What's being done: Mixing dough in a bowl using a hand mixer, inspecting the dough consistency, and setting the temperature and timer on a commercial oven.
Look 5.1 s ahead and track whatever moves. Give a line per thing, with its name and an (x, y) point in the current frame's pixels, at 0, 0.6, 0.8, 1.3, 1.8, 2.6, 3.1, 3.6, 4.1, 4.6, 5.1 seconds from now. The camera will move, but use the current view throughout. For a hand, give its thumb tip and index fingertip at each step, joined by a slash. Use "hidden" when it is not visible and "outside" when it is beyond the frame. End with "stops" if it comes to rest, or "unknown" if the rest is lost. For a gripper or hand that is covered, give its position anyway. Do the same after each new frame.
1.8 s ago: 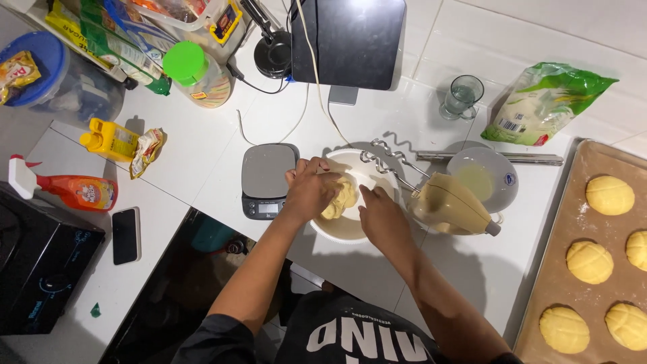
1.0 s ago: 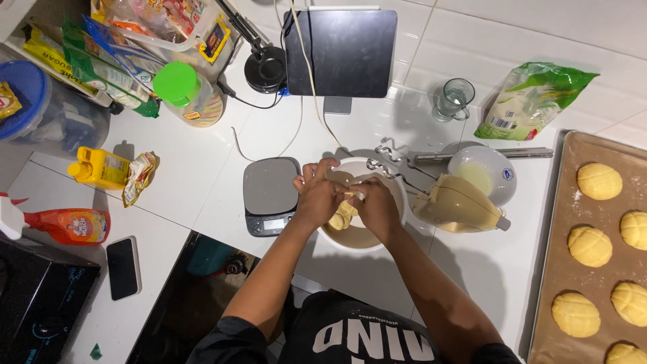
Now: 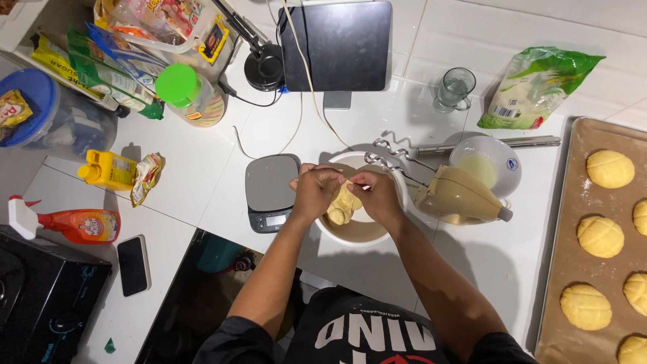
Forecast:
small piece of yellow dough: (348, 183) (352, 184) (359, 179) (354, 203) (363, 221) (367, 235) (370, 226) (360, 229) (367, 228) (368, 235) (361, 243)
left hand: (344, 180)/(344, 179) (354, 195)/(355, 170) (353, 195)/(356, 178) (344, 191)/(345, 179) (362, 216)/(359, 212) (349, 231)/(339, 204) (333, 233)/(316, 200) (340, 219)/(343, 216) (361, 229)/(369, 215) (355, 236)/(367, 220) (357, 232)/(357, 220)
right hand: (351, 187)/(350, 180) (360, 182)/(354, 178) (363, 181)/(358, 175) (365, 211)/(366, 199) (366, 231)/(373, 212) (370, 234)/(369, 221) (373, 231)/(370, 225) (367, 238)/(367, 226) (368, 230)/(373, 220) (372, 232)/(373, 222) (362, 253)/(364, 242)

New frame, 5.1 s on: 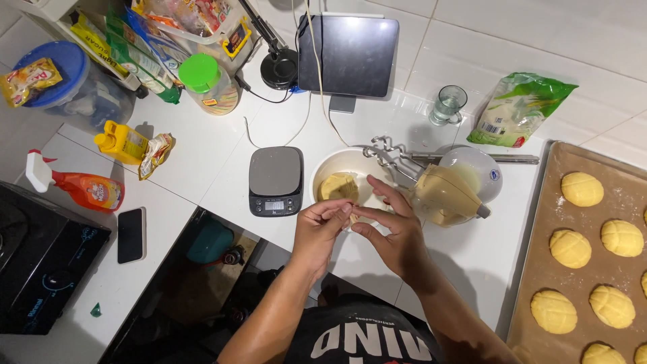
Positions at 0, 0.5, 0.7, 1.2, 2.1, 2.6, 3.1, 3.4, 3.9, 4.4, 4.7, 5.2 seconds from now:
small piece of yellow dough: (353, 215) (359, 212) (356, 207) (363, 208) (360, 210) (365, 211) (361, 206) (363, 211) (363, 221) (366, 212) (366, 209) (364, 206)
left hand: (350, 207)/(350, 198) (362, 215)/(356, 200) (352, 208)/(348, 198) (362, 214)/(356, 193) (356, 210)/(332, 192) (365, 223)/(352, 187) (349, 198)/(354, 199) (348, 197)/(354, 200) (359, 206)/(363, 206) (365, 215)/(358, 190) (353, 203)/(357, 205) (350, 201)/(353, 199)
right hand: (353, 220)/(356, 210) (363, 208)/(370, 197) (372, 202)/(367, 193) (366, 212)/(381, 179) (368, 215)/(363, 198) (373, 203)/(368, 204) (372, 207)/(369, 211) (377, 205)/(369, 208) (366, 219)/(362, 205) (373, 207)/(365, 210) (377, 205)/(369, 208) (378, 198)/(369, 200)

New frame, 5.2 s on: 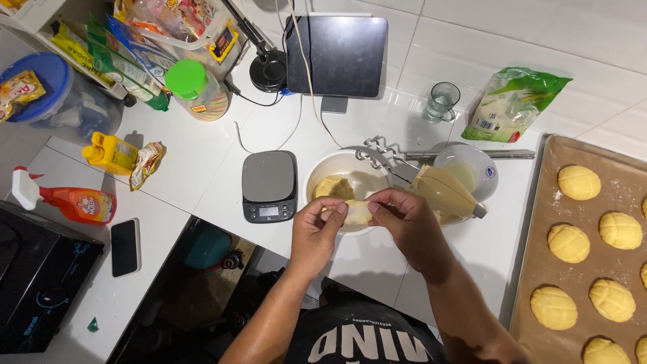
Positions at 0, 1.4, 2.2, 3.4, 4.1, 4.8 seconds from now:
small piece of yellow dough: (357, 212) (354, 198) hidden hidden hidden hidden
left hand: (343, 208)/(346, 206) (347, 218)/(347, 191) (232, 223)/(229, 209) (318, 335)/(315, 337) (512, 338)/(499, 320) outside/(500, 338)
right hand: (371, 204)/(362, 207) (353, 203)/(356, 192) (342, 180)/(337, 166) outside outside outside

